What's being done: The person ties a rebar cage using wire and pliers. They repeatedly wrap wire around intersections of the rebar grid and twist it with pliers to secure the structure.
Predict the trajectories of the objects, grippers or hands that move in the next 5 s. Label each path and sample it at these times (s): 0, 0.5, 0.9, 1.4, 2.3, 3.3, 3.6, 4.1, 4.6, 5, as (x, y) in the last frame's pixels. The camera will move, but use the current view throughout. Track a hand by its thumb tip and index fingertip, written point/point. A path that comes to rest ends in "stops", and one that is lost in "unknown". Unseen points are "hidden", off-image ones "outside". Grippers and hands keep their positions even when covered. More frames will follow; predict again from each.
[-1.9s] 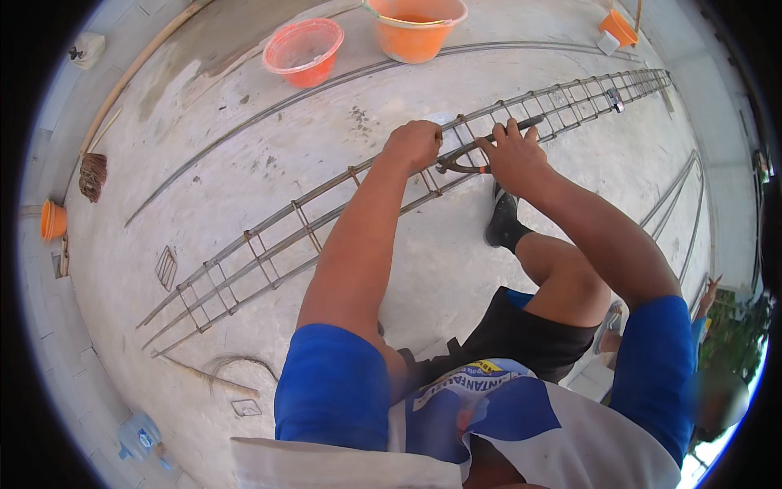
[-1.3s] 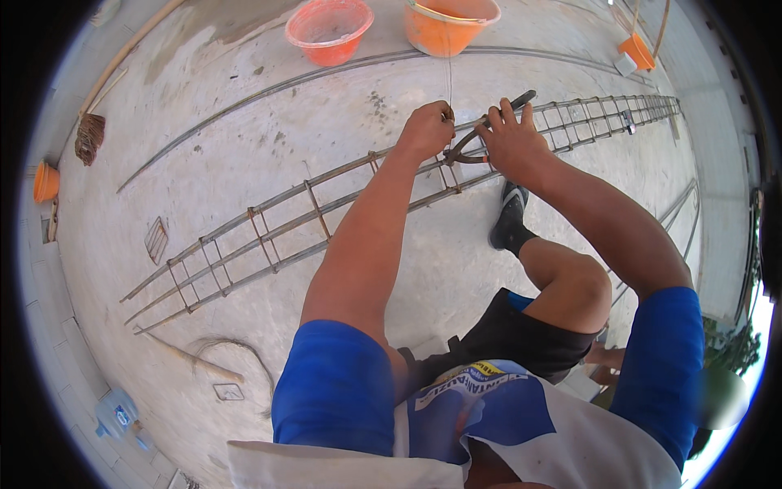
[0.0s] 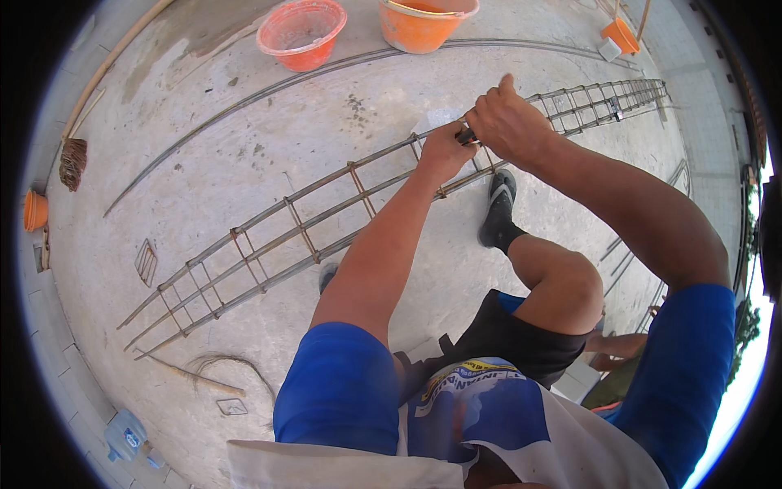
long black pliers with orange bands: (468, 133) (475, 121) (485, 123) (465, 133) (463, 143) (490, 135) (456, 129) (457, 122) (515, 162) (516, 202)
thin strand of tie wire: hidden hidden hidden hidden (555, 90) (589, 83) (576, 74) (554, 62) hidden hidden
left hand: (475, 148)/(465, 140) (478, 142)/(468, 136) (478, 142)/(475, 134) (473, 161)/(466, 144) (485, 157)/(465, 121) (492, 161)/(475, 135) (479, 152)/(468, 132) (473, 144)/(461, 125) (434, 84)/(411, 44) (217, 355)/(208, 339)
right hand: (497, 139)/(491, 121) (497, 112)/(476, 104) (512, 116)/(493, 103) (492, 125)/(481, 116) (490, 144)/(492, 138) (488, 153)/(490, 133) (477, 134)/(467, 121) (467, 120)/(455, 97) (547, 189)/(562, 194) (546, 228)/(542, 221)

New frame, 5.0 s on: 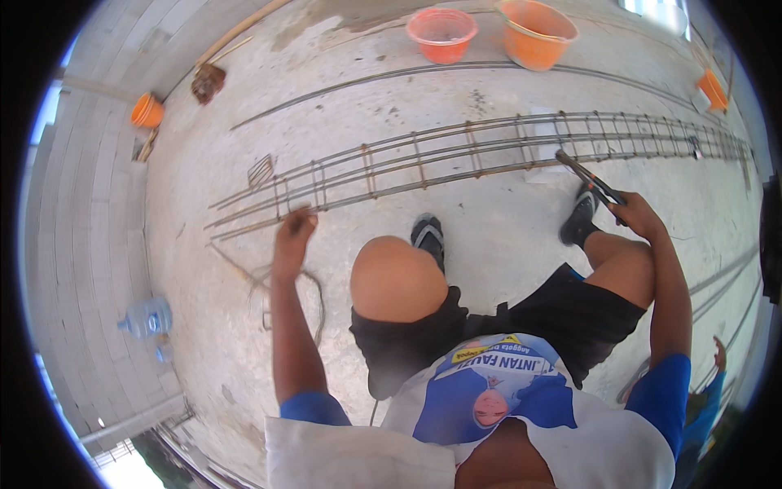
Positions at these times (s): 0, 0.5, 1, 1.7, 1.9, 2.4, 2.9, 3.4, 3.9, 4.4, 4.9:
long black pliers with orange bands: (590, 182) (601, 181) (581, 142) (582, 150) (580, 145) (549, 139) (514, 123) (362, 98) (372, 90) (410, 111) (348, 137)
coil of tie wire: (313, 280) (313, 280) (313, 280) (330, 292) (334, 289) (227, 364) (270, 361) (270, 361) (270, 361) (270, 361) hidden
left hand: (313, 219)/(309, 210) (402, 367)/(401, 365) (354, 324)/(349, 322) (343, 314)/(329, 307) (340, 305)/(342, 308) (236, 381)/(240, 382) (406, 353)/(403, 354) (420, 338)/(416, 340) (374, 327)/(371, 329) (345, 317)/(345, 317) (284, 255)/(289, 250)
right hand: (612, 207)/(611, 207) (618, 201)/(624, 202) (598, 159)/(599, 155) (594, 161)/(598, 161) (591, 155)/(596, 155) (565, 147)/(568, 151) (534, 141)/(536, 136) (382, 102)/(393, 100) (387, 95)/(406, 98) (419, 121)/(438, 125) (360, 161)/(377, 158)

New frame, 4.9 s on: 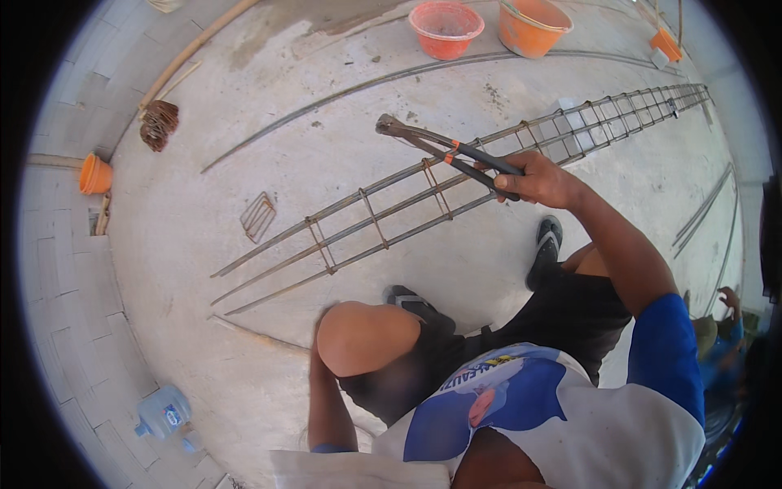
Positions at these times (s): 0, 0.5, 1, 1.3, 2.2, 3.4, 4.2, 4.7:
long black pliers with orange bands: (452, 152) (384, 275) (339, 277) (411, 235) (268, 282) hidden (291, 269) (291, 269)
thin strand of tie wire: hidden hidden hidden (476, 172) (485, 137) (551, 162) (482, 188) (448, 186)
left hand: (334, 308)/(332, 300) (302, 251)/(336, 209) (287, 188)/(306, 197) (418, 186)/(418, 180) (261, 252)/(252, 259) (532, 165)/(519, 164) (419, 156)/(410, 145) (430, 176)/(432, 172)
right hand: (495, 181)/(484, 173) (451, 278)/(420, 251) (501, 226)/(496, 210) (545, 204)/(533, 188) (537, 160)/(529, 153) (582, 185)/(567, 164) (504, 201)/(492, 190) (472, 204)/(458, 192)

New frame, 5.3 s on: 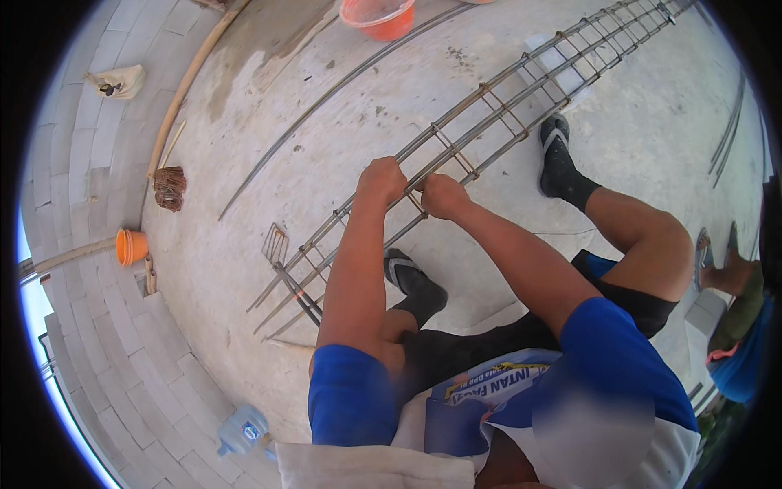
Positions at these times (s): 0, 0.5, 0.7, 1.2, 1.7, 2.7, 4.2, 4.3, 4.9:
thin strand of tie wire: (412, 187) (399, 203) (394, 204) (392, 207) (370, 221) (365, 204) (364, 229) (363, 229) (353, 224)
left hand: (393, 175)/(393, 177) (396, 184)/(391, 190) (396, 188)/(391, 194) (396, 193)/(398, 194) (404, 212)/(403, 199) (409, 195)/(396, 191) (409, 203)/(404, 191) (410, 202)/(405, 190) (413, 191)/(408, 185)
right hand: (429, 196)/(423, 193) (421, 196)/(421, 196) (416, 195)/(417, 197) (412, 194)/(416, 197) (411, 184)/(409, 179) (408, 178)/(405, 176) (405, 185)/(407, 179) stops

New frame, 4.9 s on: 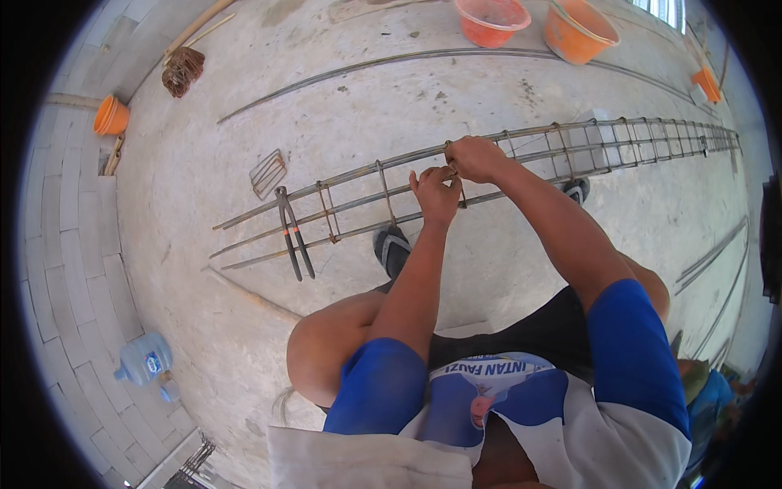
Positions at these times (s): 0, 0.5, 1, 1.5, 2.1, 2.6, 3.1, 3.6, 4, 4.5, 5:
long black pliers with orange bands: (292, 231) (292, 231) (292, 231) (284, 233) (530, 195) (461, 162) (477, 143) (485, 149) (486, 158) (502, 151) (519, 161)
thin strand of tie wire: (453, 171) (459, 174) (509, 154) (571, 132) (571, 132) (571, 132) (571, 132) (571, 132) (571, 132) (571, 132) hidden
left hand: (456, 179)/(454, 171) (456, 175)/(454, 173) (287, 176)/(275, 176) (295, 232)/(275, 230) (532, 214)/(509, 191) (462, 163)/(485, 173) (486, 170)/(494, 169) (487, 170)/(493, 170) (477, 178)/(474, 172) (498, 157)/(494, 145) (511, 167)/(516, 156)
right hand: (458, 165)/(459, 164) (467, 177)/(471, 175) (457, 272)/(452, 255) (465, 303)/(463, 286) (509, 241)/(512, 236) (527, 182)/(501, 161) (512, 134)/(505, 137) (519, 142)/(514, 144) (510, 164)/(522, 154) (514, 89)/(527, 87) (543, 166)/(545, 153)

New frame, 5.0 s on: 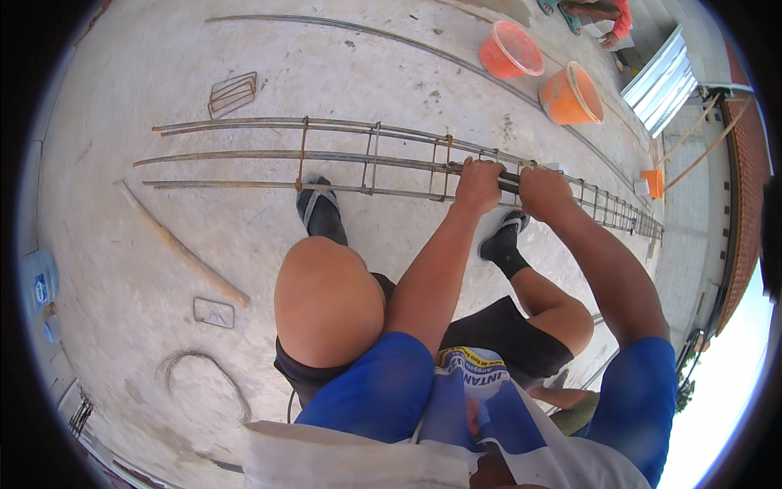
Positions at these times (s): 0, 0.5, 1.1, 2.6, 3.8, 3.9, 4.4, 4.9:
long black pliers with orange bands: (503, 180) (503, 181) (497, 170) (501, 186) (428, 200) (430, 200) (440, 206) (431, 201)
thin strand of tie wire: hidden hidden (580, 161) hidden (448, 179) (450, 185) (467, 193) (473, 195)
left hand: (490, 182)/(498, 175) (497, 190)/(500, 172) (506, 169)/(500, 157) (481, 180)/(479, 155) (437, 163)/(443, 164) (447, 167)/(453, 166) (464, 157)/(465, 160) (465, 171)/(455, 164)
right hand: (528, 191)/(531, 182) (522, 196)/(528, 196) (513, 175)/(516, 166) (516, 203)/(523, 205) (441, 192)/(438, 179) (451, 194)/(446, 186) (475, 210)/(468, 200) (492, 215)/(482, 209)

